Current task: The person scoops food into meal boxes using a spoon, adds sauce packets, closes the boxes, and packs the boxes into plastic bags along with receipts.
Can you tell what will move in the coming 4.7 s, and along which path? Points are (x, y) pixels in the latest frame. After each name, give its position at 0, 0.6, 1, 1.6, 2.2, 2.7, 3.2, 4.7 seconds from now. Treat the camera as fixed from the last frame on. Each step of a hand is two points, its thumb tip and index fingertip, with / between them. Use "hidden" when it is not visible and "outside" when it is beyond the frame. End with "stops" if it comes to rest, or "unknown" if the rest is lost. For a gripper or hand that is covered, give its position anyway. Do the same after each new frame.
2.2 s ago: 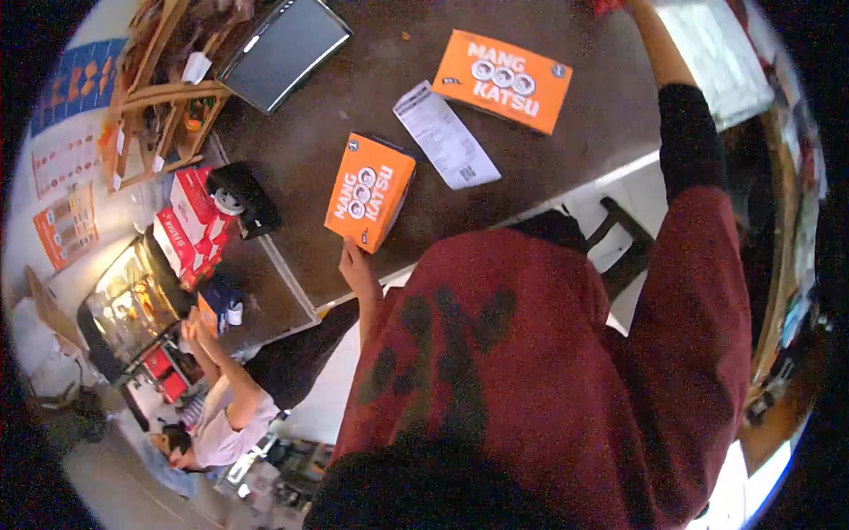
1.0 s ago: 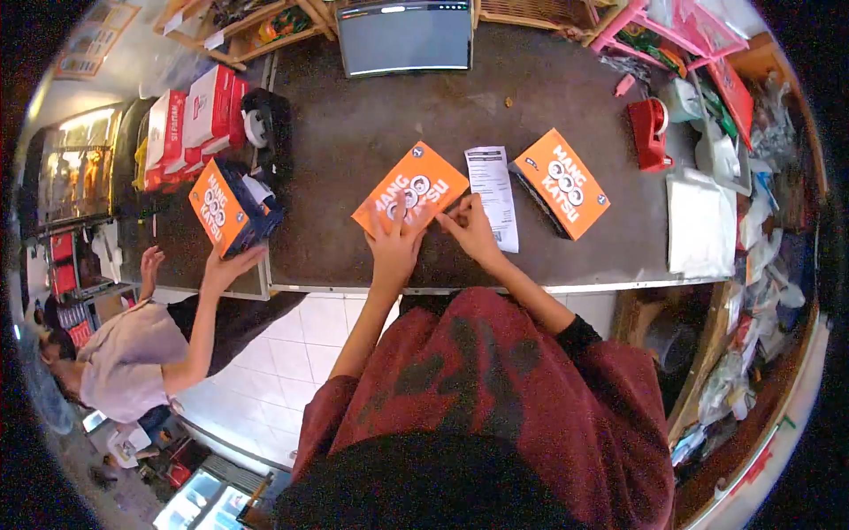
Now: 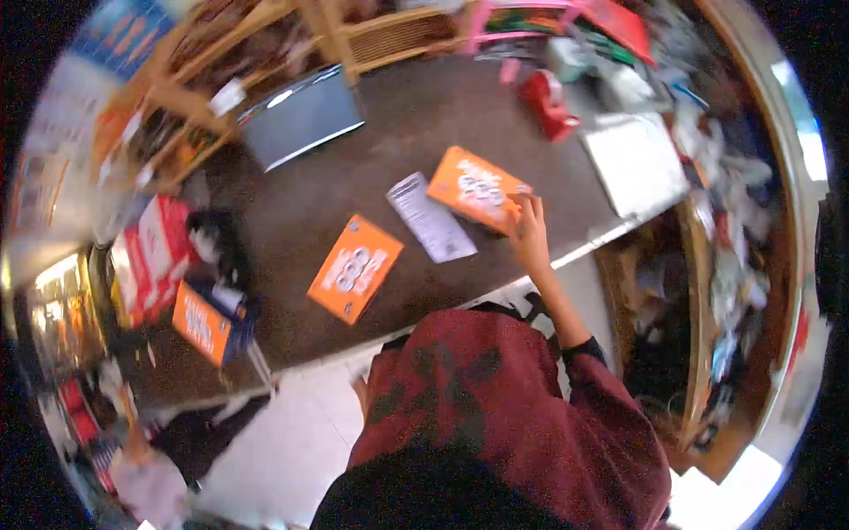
orange Mang Katsu meal box: (479, 189) (481, 191) (481, 191) (481, 191) (481, 191) (481, 191) (481, 191) (571, 232)
clear plastic carrier bag: hidden (638, 161) (643, 161) (720, 163) (643, 202) (574, 279) (563, 291) (596, 238)
left hand: (370, 366)/(357, 355) (434, 335)/(433, 335) (551, 277)/(540, 275) (674, 197)/(668, 184) (601, 228)/(588, 208) (584, 295)/(571, 284) (531, 369)/(515, 370) (581, 272)/(576, 266)
right hand: (511, 217)/(513, 199) (637, 186)/(642, 183) (649, 180)/(648, 179) (754, 123)/(738, 122) (694, 156)/(683, 131) (588, 306)/(595, 296) (624, 233)/(641, 215) (576, 260)/(549, 234)

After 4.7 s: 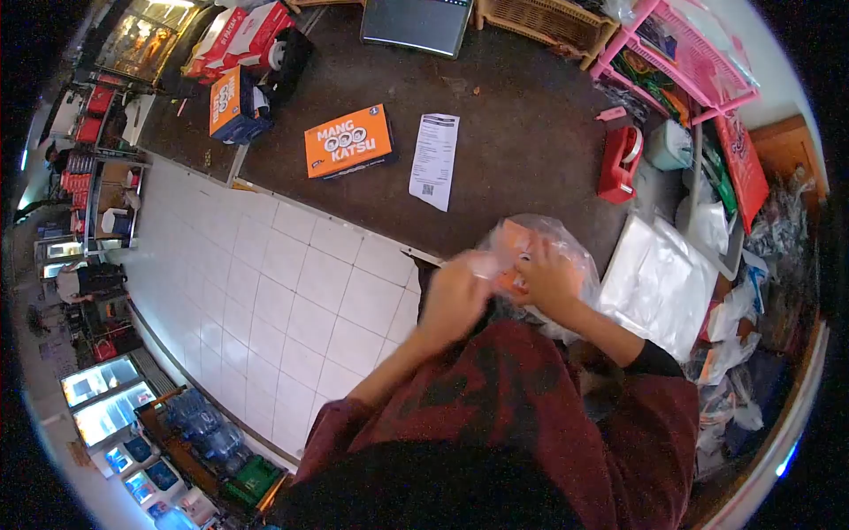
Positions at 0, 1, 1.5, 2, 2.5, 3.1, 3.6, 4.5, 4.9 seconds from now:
orange Mang Katsu meal box: (349, 142) (345, 142) (363, 97) (512, 229) (549, 224) stops
orange Mang Katsu meal box: (535, 262) (468, 181) (468, 181) hidden hidden hidden hidden hidden hidden
clear plastic carrier bag: (537, 265) (478, 221) (509, 252) (525, 218) (588, 245) (579, 231) (576, 237) (588, 215) (599, 221)
small clear plastic packet: hidden hidden hidden hidden hidden hidden hidden (717, 219) (735, 218)
left hand: (487, 272)/(491, 266) (459, 249)/(463, 238) (410, 206)/(423, 202) (483, 206)/(497, 211) (512, 167)/(511, 158) (482, 157)/(492, 163) (504, 256)/(507, 269) (494, 150)/(493, 149) (517, 160)/(511, 159)
right hand: (518, 292)/(511, 242) (358, 155)/(331, 121) (396, 145)/(324, 55) (517, 278)/(518, 222) (696, 361)/(703, 347) (760, 200)/(761, 197) (483, 321)/(485, 319) (722, 231)/(729, 232) (751, 228)/(753, 229)

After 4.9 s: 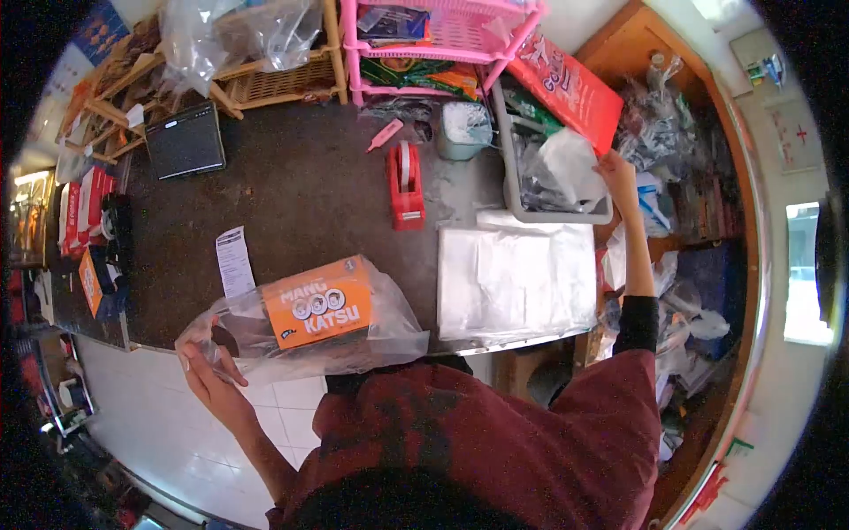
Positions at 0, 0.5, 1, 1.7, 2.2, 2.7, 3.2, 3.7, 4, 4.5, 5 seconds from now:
orange Mang Katsu meal box: (318, 305) (318, 305) (318, 305) (318, 305) (318, 305) (309, 310) (342, 326) (337, 384) (350, 382) (348, 355) (359, 315)
clear plastic carrier bag: (313, 322) (305, 351) (306, 358) (300, 377) (299, 327) (321, 309) (354, 329) (355, 405) (370, 400) (350, 367) (352, 332)
small clear plastic packet: (573, 164) (583, 165) (622, 152) hidden hidden hidden hidden hidden hidden hidden hidden
left hand: (185, 347)/(200, 329) (209, 388)/(234, 377) (212, 403)/(237, 394) (274, 407)/(277, 391) (275, 387)/(201, 321) (330, 340)/(311, 278) (360, 359)/(359, 343) (352, 430)/(370, 391) (367, 416)/(384, 390) (296, 309)/(336, 290) (293, 284)/(325, 269)
right hand: (599, 164)/(603, 163) (584, 178)/(602, 165) (649, 140)/(647, 138) (370, 375)/(374, 368) (453, 340)/(417, 246) (349, 300)/(347, 299) (398, 349)/(386, 289) (360, 415)/(327, 397) (372, 402)/(344, 387) (334, 380)/(310, 360) (348, 311)/(331, 299)

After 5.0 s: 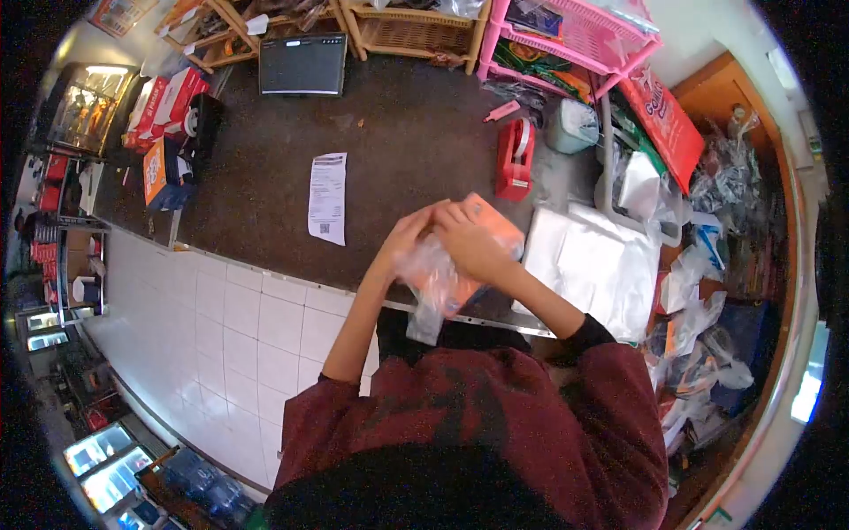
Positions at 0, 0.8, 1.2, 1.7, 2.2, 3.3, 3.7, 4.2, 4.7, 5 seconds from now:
printed paper receipt: (328, 199) (328, 199) (328, 199) (328, 199) (328, 199) (328, 199) (328, 199) (359, 168) (501, 235) (499, 248)
clear plastic carrier bag: (448, 269) (465, 259) (463, 262) (464, 272) (453, 253) (456, 248) (446, 253) stops
left hand: (410, 203)/(439, 202) (465, 269)/(471, 242) (453, 277)/(461, 247) (458, 257)/(471, 242) (459, 251)/(446, 226) (467, 265)/(458, 241) (403, 222)/(391, 189) (357, 159)/(321, 124) (499, 241)/(494, 201) (499, 267)/(499, 232)
right hand: (451, 248)/(439, 230) (603, 134)/(610, 137) (607, 138)/(609, 134) (487, 260)/(480, 252) (470, 255)/(471, 249) (477, 255)/(474, 249) (533, 189)/(533, 187) (542, 212)/(546, 216) (528, 275)/(542, 238) (492, 210)/(497, 209)

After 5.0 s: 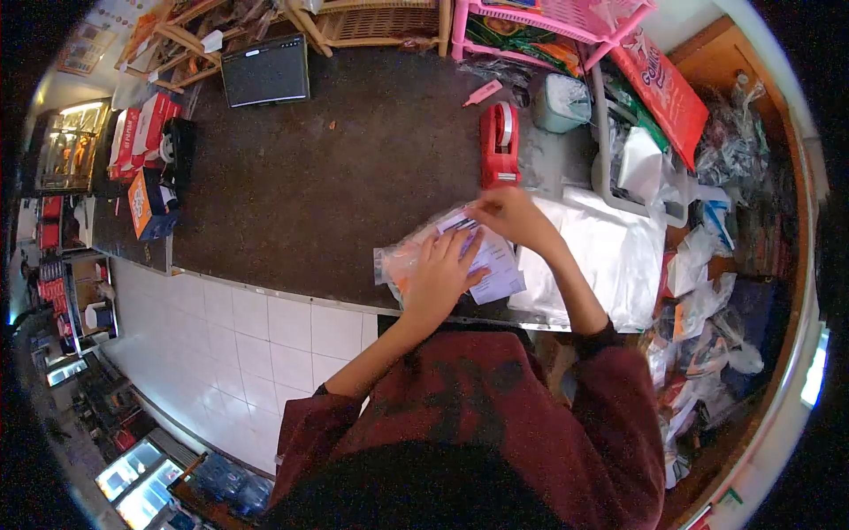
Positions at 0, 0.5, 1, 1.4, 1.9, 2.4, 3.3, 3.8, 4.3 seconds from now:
orange Mang Katsu meal box: (431, 262) (431, 262) (431, 262) (431, 262) (431, 262) (435, 270) (759, 298) hidden hidden
printed paper receipt: (483, 256) (487, 253) (486, 254) (486, 254) (489, 259) (483, 250) (769, 313) hidden hidden
clear plastic carrier bag: (414, 265) (414, 265) (414, 265) (414, 265) (414, 265) (424, 263) (765, 298) hidden hidden
left hand: (485, 275)/(482, 237) (483, 268)/(479, 230) (495, 168)/(505, 180) (508, 167)/(510, 168) (486, 195)/(482, 197) (434, 237)/(441, 242) (708, 334)/(713, 320) (484, 355)/(484, 350) (212, 289)/(215, 287)
right hand: (472, 215)/(478, 212) (500, 245)/(519, 256) (515, 153)/(511, 158) (527, 243)/(527, 245) (481, 299)/(499, 302) (432, 311)/(458, 284) (748, 313)/(745, 308) (727, 273)/(732, 267) (557, 287)/(562, 284)

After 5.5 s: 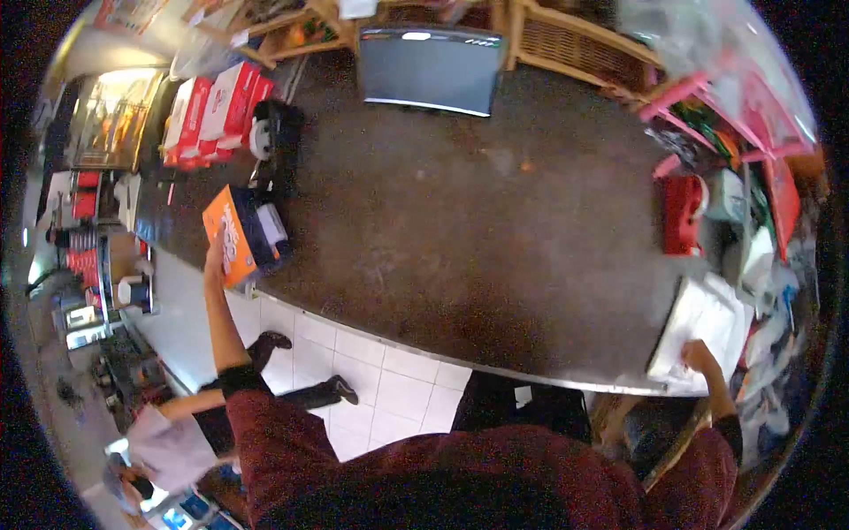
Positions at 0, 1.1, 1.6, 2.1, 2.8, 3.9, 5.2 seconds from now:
stack of orange and navy meal boxes with receipt: (244, 236) (502, 280) stops
clear plastic carrier bag: (696, 334) (776, 420) (746, 357) (681, 321) (678, 329) (710, 417) (714, 422)
left hand: (219, 227)/(226, 228) (711, 408)/(722, 388) (734, 371)/(736, 355) (653, 343)/(642, 350) (658, 354)/(642, 357) (710, 407)/(706, 387) (711, 437)/(718, 419)

